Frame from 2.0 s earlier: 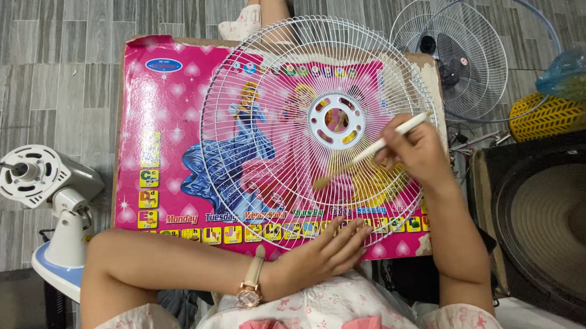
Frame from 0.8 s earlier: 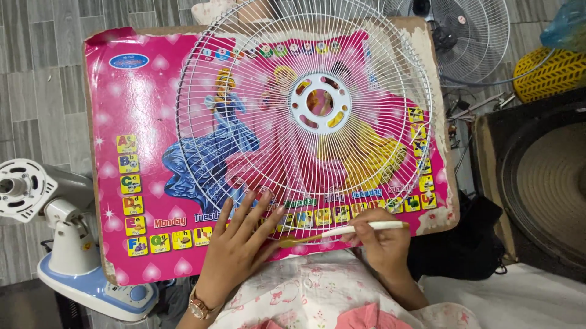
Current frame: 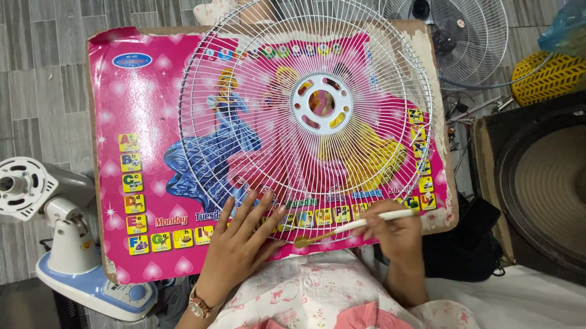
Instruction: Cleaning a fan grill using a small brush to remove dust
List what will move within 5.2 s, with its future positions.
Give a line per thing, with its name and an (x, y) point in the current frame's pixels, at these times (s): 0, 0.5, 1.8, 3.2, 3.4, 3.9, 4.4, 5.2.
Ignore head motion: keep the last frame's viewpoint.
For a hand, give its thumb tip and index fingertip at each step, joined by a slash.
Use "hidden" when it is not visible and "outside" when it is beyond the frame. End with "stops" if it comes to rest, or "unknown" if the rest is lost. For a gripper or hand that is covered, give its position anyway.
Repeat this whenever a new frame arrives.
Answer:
small white-handled brush: (357, 225) (489, 193) (464, 206) (345, 230) (396, 187) (365, 188) (422, 181) (433, 165)
left hand: (283, 241)/(283, 206) (284, 241)/(282, 205) (306, 236)/(296, 194) (307, 235)/(284, 188) (306, 235)/(285, 189) (305, 237)/(285, 189) (307, 237)/(288, 190) (306, 244)/(286, 191)
right hand: (368, 219)/(365, 214) (525, 190)/(511, 191) (478, 195)/(478, 215) (336, 226)/(346, 233) (394, 180)/(406, 193) (357, 182)/(365, 193) (423, 175)/(432, 190) (408, 166)/(416, 165)

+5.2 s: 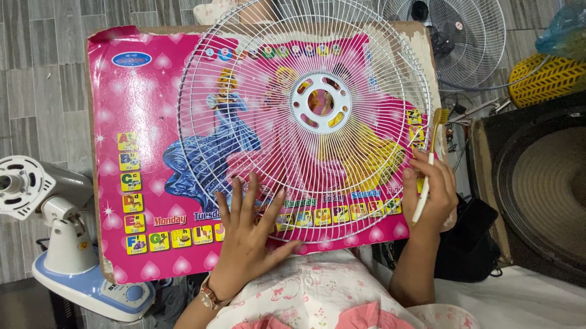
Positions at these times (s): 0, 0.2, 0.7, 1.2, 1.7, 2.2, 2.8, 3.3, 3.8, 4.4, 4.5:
white wire fan grill: (317, 106) (311, 104) (303, 98) stops
small white-handled brush: (429, 164) (425, 168) (401, 194) (339, 233) (362, 224) (351, 224) (377, 218) (415, 194) (402, 202) (378, 208) (416, 200)
left hand: (305, 243)/(284, 191) (285, 236)/(265, 190) (246, 223)/(238, 194) (306, 238)/(286, 191) stops
right hand: (405, 165)/(412, 164) (400, 171)/(405, 170) (391, 201)/(392, 186) (326, 237)/(317, 226) (354, 219)/(360, 227) (349, 217)/(358, 231) (370, 216)/(376, 221) (431, 197)/(424, 191) (413, 195)/(407, 195) (382, 207)/(383, 201) (421, 198)/(423, 193)

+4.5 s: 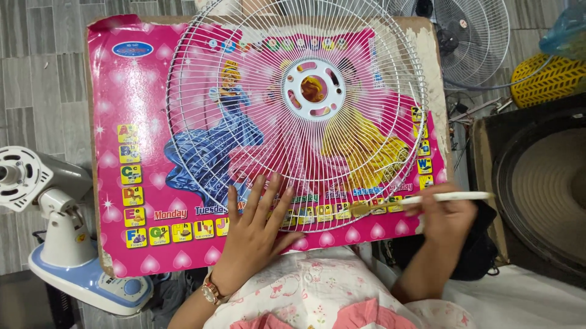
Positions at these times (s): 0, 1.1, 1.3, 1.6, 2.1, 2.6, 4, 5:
small white-handled brush: (420, 199) (412, 188) (365, 211) (462, 179) (391, 216) (379, 227) (374, 199) (454, 97)
right hand: (426, 197)/(428, 192) (419, 183)/(419, 180) (367, 212)/(373, 205) (477, 175)/(476, 178) (401, 212)/(396, 210) (385, 227)/(386, 246) (371, 201)/(380, 208) (451, 99)/(462, 98)

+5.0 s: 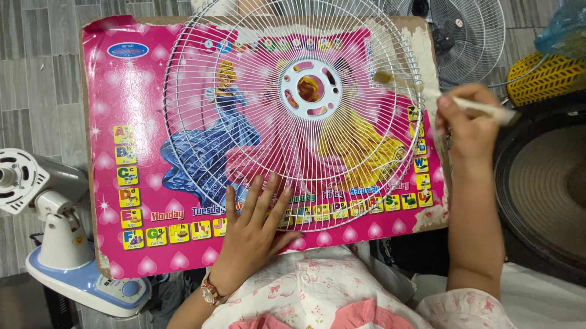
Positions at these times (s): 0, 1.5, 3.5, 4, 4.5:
small white-handled brush: (445, 98) (378, 110) (388, 109) (410, 93) (406, 112)
right hand: (442, 100)/(453, 99) (401, 80)/(397, 90) (410, 76)/(403, 93) (434, 64)/(426, 82) (431, 86)/(427, 100)

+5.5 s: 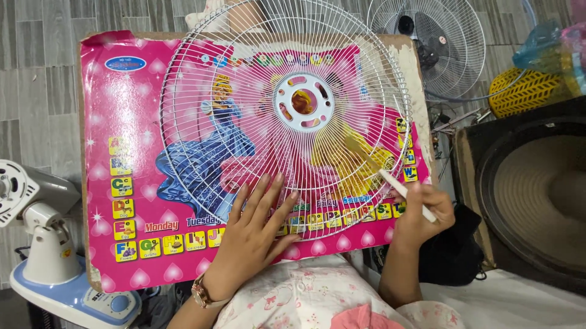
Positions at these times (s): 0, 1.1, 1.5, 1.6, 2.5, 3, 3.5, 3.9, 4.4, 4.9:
white wire fan grill: (299, 106) (301, 107) (302, 107) (301, 107) (301, 107) (300, 106) (301, 107) (301, 107) (297, 107) (274, 121)
small white-handled brush: (392, 181) (415, 192) (407, 187) (374, 202) (392, 196) (408, 189) (423, 191) (414, 196) (436, 195) (435, 190)
left hand: (302, 235)/(296, 190) (301, 235)/(298, 193) (300, 235)/(298, 193) (300, 235)/(298, 193) (299, 235)/(298, 193) (300, 235)/(297, 192) (300, 235)/(298, 192) (299, 235)/(298, 193) (289, 236)/(292, 191) (239, 261)/(263, 219)
right hand: (411, 190)/(414, 202) (447, 181)/(439, 189) (434, 185)/(428, 189) (413, 194)/(403, 196) (420, 192)/(413, 193) (434, 184)/(426, 189) (455, 189)/(444, 193) (450, 187)/(440, 191) (474, 188)/(462, 194) (470, 190)/(453, 191)

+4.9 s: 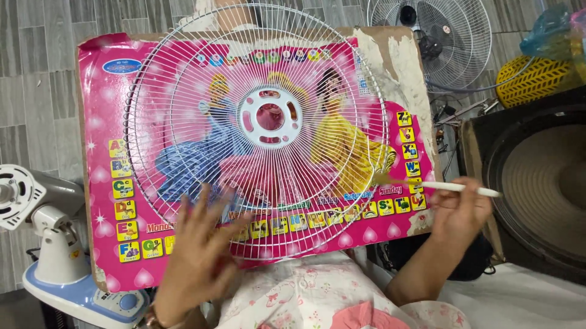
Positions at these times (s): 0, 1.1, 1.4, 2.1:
small white-handled brush: (439, 186) (399, 184) (402, 194) (422, 188)
left hand: (236, 263)/(258, 222) (306, 247)/(288, 202) (305, 247)/(293, 204) (306, 248)/(295, 206)
right hand: (475, 185)/(457, 186) (420, 178)/(411, 181) (423, 187)/(416, 188) (449, 181)/(440, 185)

